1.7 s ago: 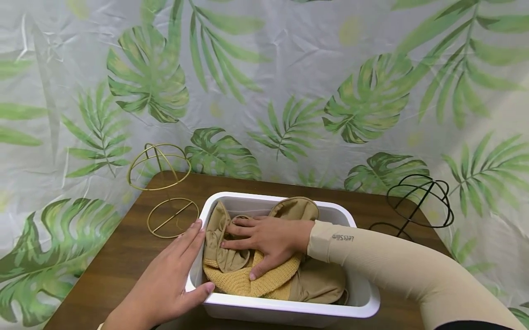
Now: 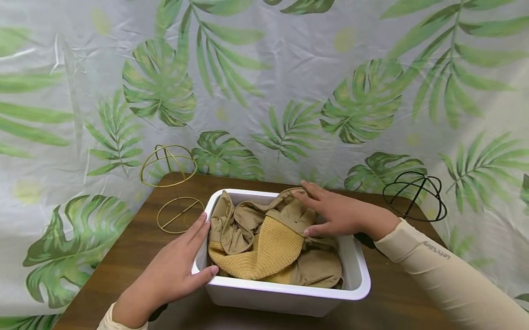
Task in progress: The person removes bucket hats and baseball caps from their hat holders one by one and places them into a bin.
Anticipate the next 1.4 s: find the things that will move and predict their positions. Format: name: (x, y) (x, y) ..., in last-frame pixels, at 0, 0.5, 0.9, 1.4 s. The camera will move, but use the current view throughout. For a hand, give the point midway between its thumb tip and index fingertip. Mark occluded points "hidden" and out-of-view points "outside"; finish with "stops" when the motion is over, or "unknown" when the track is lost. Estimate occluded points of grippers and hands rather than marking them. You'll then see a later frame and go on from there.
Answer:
yellow knit and khaki bucket hat: (263, 238) (259, 241) (255, 245) (251, 248)
right hand: (302, 210) (280, 222) (260, 232) (246, 238)

